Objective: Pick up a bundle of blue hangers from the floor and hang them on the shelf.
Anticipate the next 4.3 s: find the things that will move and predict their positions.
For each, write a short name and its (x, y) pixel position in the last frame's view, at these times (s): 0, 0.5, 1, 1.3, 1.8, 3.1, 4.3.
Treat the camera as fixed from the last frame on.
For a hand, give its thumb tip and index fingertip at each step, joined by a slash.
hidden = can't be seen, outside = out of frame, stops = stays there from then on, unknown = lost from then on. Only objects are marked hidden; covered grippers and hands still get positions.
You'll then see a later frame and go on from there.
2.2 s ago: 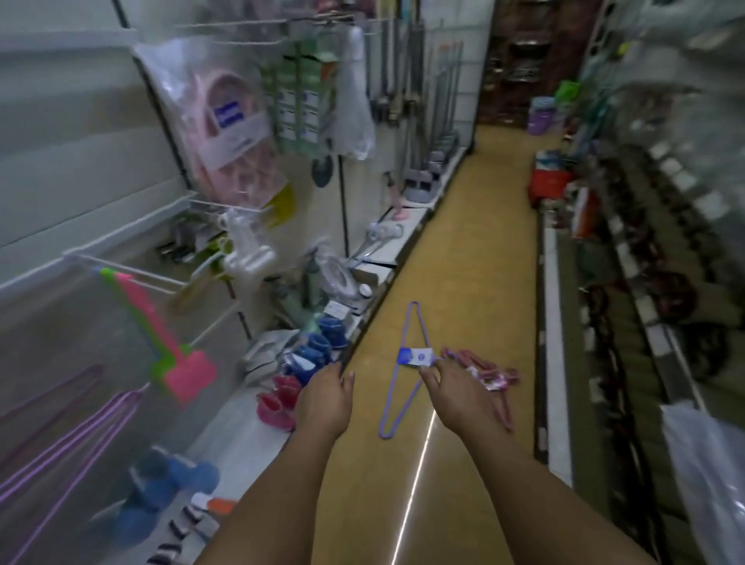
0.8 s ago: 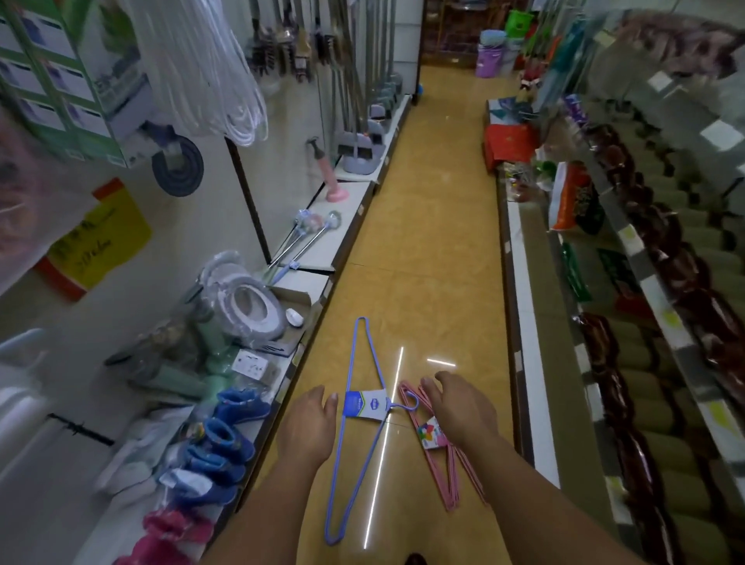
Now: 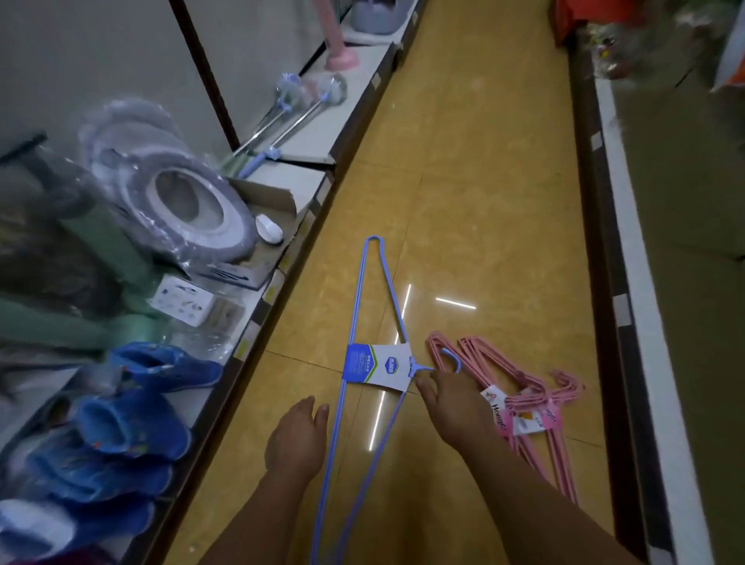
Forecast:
bundle of long blue hangers: (378, 366) (378, 366) (375, 365) (368, 346) (360, 292) hidden hidden
left hand: (321, 402)/(309, 391) (336, 423)/(324, 413) (341, 434)/(330, 424) (337, 411)/(326, 396) (318, 361)/(310, 330) unknown
right hand: (417, 373)/(423, 376) (387, 416)/(399, 405) (384, 407)/(395, 403) (370, 373)/(368, 387) (393, 297)/(376, 334) unknown

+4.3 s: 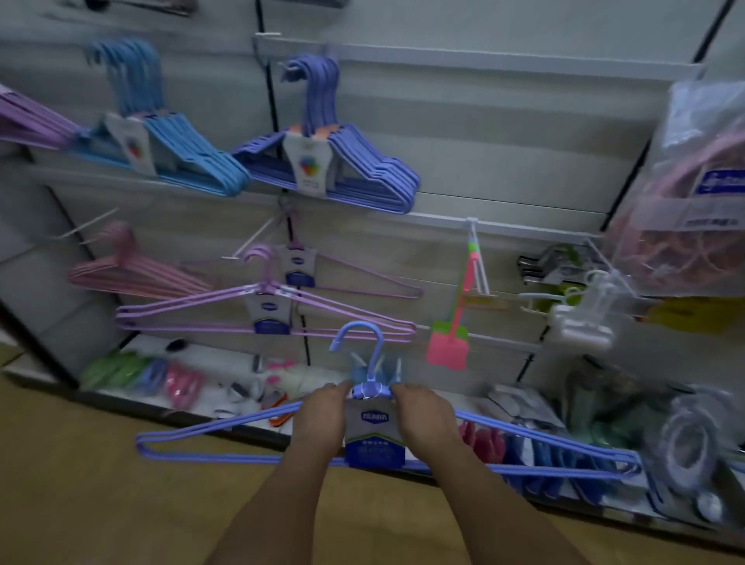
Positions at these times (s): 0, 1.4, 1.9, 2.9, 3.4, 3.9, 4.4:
bundle of long blue hangers: (375, 429) (276, 324) (273, 319) (269, 315) (274, 313) (284, 298) (293, 285)
bundle of long purple hangers: (268, 309) (268, 309) (268, 309) (273, 307) (280, 305) (288, 294) (297, 280)
left hand: (334, 401)/(349, 376) (245, 302)/(261, 296) (244, 302)/(259, 292) (249, 304)/(255, 280) (257, 299)/(264, 288) (262, 287)/(271, 274) (270, 273)/(279, 256)
right hand: (404, 400)/(395, 393) (290, 296)/(290, 294) (285, 296)/(286, 295) (265, 303)/(287, 282) (269, 303)/(289, 286) (277, 290)/(299, 276) (288, 278)/(306, 263)

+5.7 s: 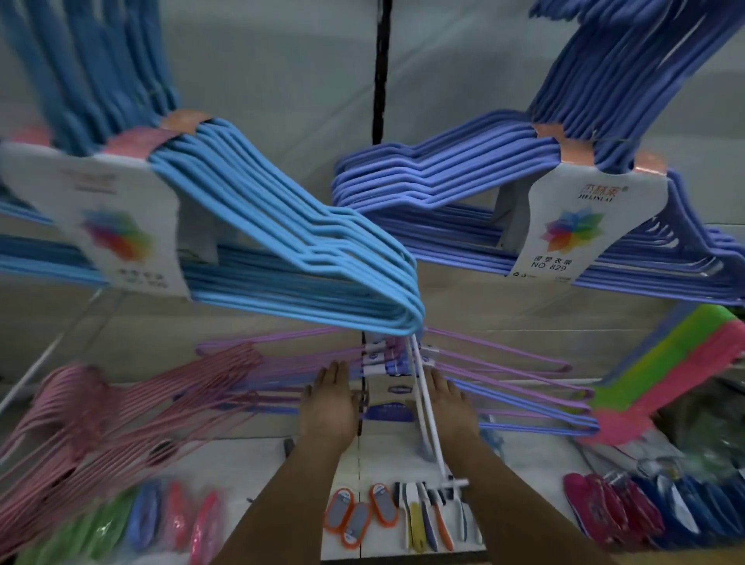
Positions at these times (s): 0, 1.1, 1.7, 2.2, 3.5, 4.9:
bundle of long blue hangers: (391, 393) (386, 385) (386, 385) (386, 385) (385, 391) (429, 387)
bunch of unlabelled pink hangers: (99, 431) (115, 450) (132, 435) (119, 437) (115, 459) (64, 487)
bundle of long purple hangers: (388, 370) (390, 359) (390, 359) (390, 359) (383, 370) (416, 369)
left hand: (353, 384)/(340, 352) (67, 509)/(45, 486) (122, 454)/(103, 411) (84, 436)/(90, 423) (67, 481)/(55, 476) (47, 459)/(51, 449)
right hand: (414, 397)/(425, 363) (154, 509)/(196, 445) (131, 466)/(160, 387) (111, 447)/(138, 384) (202, 456)/(219, 408) (299, 459)/(304, 422)

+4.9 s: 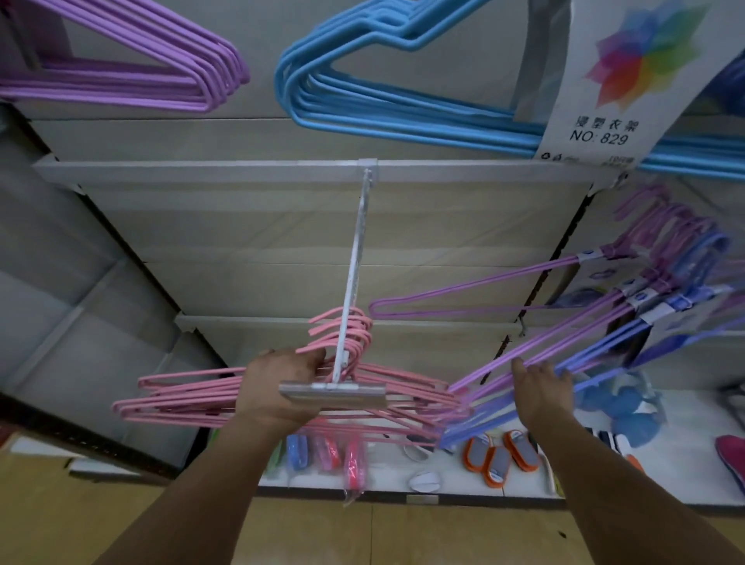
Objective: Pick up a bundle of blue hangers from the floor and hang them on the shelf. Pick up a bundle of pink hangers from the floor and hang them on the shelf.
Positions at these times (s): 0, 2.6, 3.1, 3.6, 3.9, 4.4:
bundle of long blue hangers: (669, 323) (620, 327) stops
bunch of unlabelled pink hangers: (314, 398) (368, 360) (374, 371) (375, 352) stops
bundle of long purple hangers: (638, 305) (602, 296) stops
right hand: (529, 389)/(521, 354) (356, 345)/(382, 319) (365, 349)/(387, 318) (396, 389)/(433, 351) outside/(630, 428) unknown

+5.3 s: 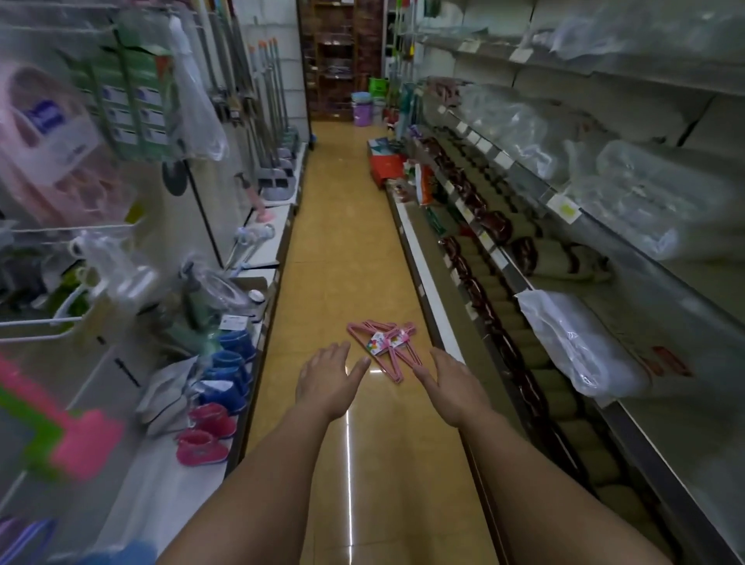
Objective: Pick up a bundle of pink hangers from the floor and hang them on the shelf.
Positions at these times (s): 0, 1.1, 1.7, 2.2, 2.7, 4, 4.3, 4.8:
bundle of pink hangers with label: (377, 345) (377, 345) (377, 345) (377, 345) (377, 344) (371, 308) (362, 282) (332, 232)
left hand: (366, 354)/(347, 336) (394, 264)/(382, 261) (380, 283)/(373, 281) (379, 333)/(377, 330) (385, 351)/(385, 345) (359, 310)/(354, 293) (346, 278)/(345, 275) (308, 223)/(311, 222)
right hand: (414, 362)/(428, 342) (428, 260)/(435, 257) (404, 274)/(408, 273) (396, 329)/(401, 327) (390, 350)/(394, 353) (381, 300)/(383, 299) (374, 266)/(373, 267) (347, 215)/(344, 212)

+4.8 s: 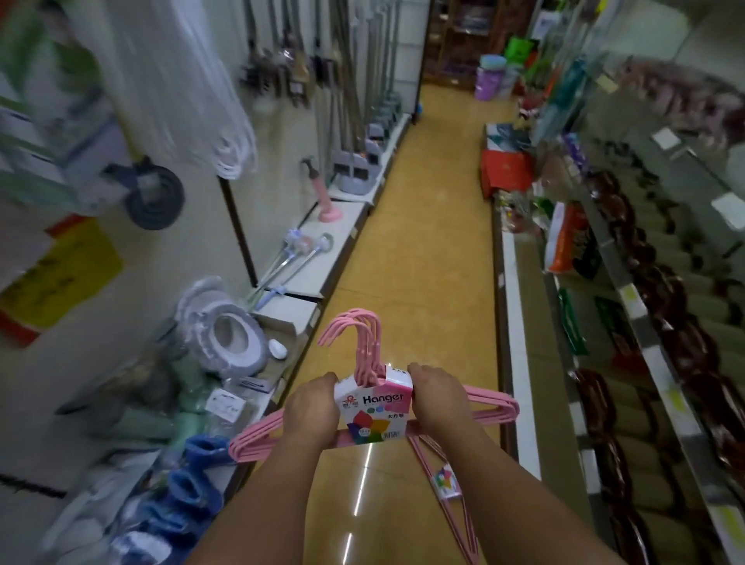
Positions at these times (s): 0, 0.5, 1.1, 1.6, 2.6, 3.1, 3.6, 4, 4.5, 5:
bundle of pink hangers with label: (375, 408) (251, 438) outside hidden hidden hidden hidden hidden hidden hidden
left hand: (326, 397)/(334, 392) (191, 453)/(193, 438) outside unknown
right hand: (414, 391)/(411, 381) (271, 414)/(273, 380) outside unknown

